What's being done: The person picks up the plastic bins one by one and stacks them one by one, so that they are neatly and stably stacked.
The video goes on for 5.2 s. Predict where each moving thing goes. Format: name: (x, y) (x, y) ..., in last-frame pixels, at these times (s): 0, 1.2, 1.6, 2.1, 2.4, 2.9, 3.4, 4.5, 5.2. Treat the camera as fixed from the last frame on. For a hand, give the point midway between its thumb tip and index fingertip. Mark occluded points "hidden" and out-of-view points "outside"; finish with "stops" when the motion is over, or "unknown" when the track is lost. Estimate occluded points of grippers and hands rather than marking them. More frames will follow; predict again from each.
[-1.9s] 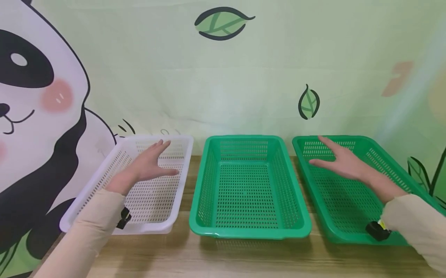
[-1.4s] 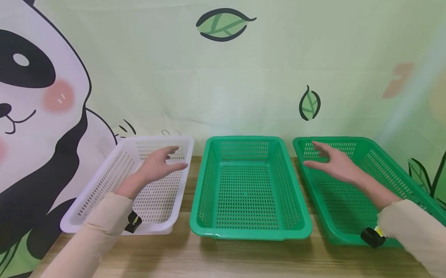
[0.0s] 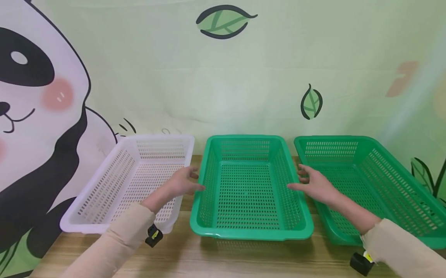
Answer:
green perforated plastic bin: (248, 187) (244, 183) (238, 172) (227, 164) (216, 159) (193, 155) (173, 156) (137, 160) (130, 169)
left hand: (201, 174) (195, 173) (187, 161) (174, 154) (164, 150) (143, 144) (125, 143) (87, 147) (83, 157)
right hand: (285, 171) (286, 172) (286, 160) (276, 151) (266, 148) (245, 146) (228, 148) (197, 154) (188, 160)

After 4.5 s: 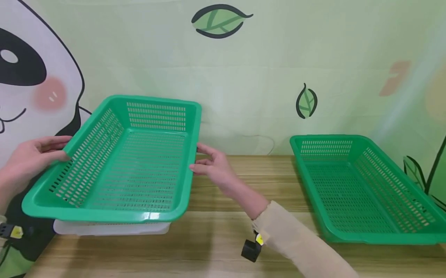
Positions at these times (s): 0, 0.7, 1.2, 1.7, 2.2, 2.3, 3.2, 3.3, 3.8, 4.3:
white perforated plastic bin: (133, 188) (133, 188) (133, 188) (133, 188) (133, 188) (133, 188) (136, 192) (137, 191) (143, 191) (151, 190)
green perforated plastic bin: (132, 160) (125, 169) (130, 179) (133, 183) (135, 184) (134, 184) (136, 188) (137, 187) (143, 186) (151, 185)
left hand: (81, 147) (77, 157) (87, 169) (91, 174) (93, 174) (93, 174) (94, 182) (95, 182) (103, 179) (111, 179)
right hand: (193, 154) (184, 160) (184, 165) (184, 170) (184, 173) (184, 172) (183, 178) (183, 179) (189, 178) (196, 179)

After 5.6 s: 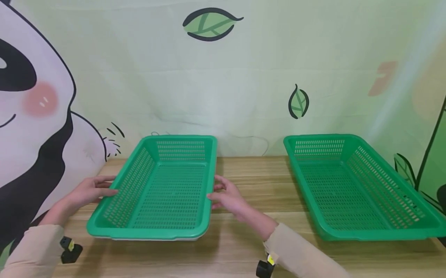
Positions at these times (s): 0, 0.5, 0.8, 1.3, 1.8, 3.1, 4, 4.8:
white perforated plastic bin: (165, 192) (170, 191) (172, 191) (178, 190) (184, 189) stops
green perforated plastic bin: (165, 187) (170, 186) (172, 186) (178, 185) (184, 185) stops
left hand: (125, 180) (130, 180) (131, 179) (138, 180) (143, 179) (208, 145) (277, 161) (294, 176)
right hand: (209, 182) (214, 182) (216, 182) (222, 181) (227, 180) (267, 158) (327, 151) (373, 161)

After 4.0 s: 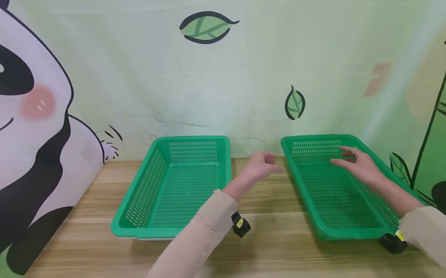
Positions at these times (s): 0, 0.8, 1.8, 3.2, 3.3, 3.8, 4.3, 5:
green perforated plastic bin: (343, 185) (343, 185) (345, 185) (332, 178) (331, 177) (315, 174) (295, 170) (268, 160)
left hand: (274, 161) (292, 176) (296, 184) (286, 179) (284, 179) (264, 172) (236, 165) (208, 154)
right hand: (324, 151) (369, 161) (383, 178) (369, 164) (368, 163) (353, 161) (334, 158) (313, 148)

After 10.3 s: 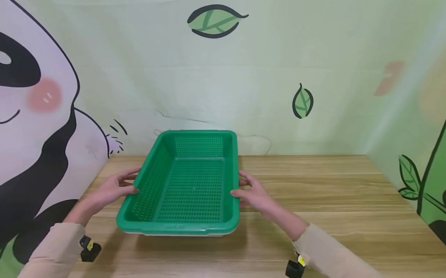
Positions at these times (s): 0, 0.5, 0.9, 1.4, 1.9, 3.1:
white perforated plastic bin: (189, 188) (197, 190) (203, 190) (216, 188) (224, 188) (239, 188)
green perforated plastic bin: (189, 185) (197, 186) (203, 186) (215, 185) (224, 184) (239, 184)
green perforated plastic bin: (188, 182) (196, 182) (203, 182) (216, 181) (224, 181) (237, 181)
left hand: (144, 175) (152, 175) (158, 175) (170, 175) (179, 175) (192, 175)
right hand: (231, 178) (239, 178) (246, 177) (258, 176) (266, 176) (279, 176)

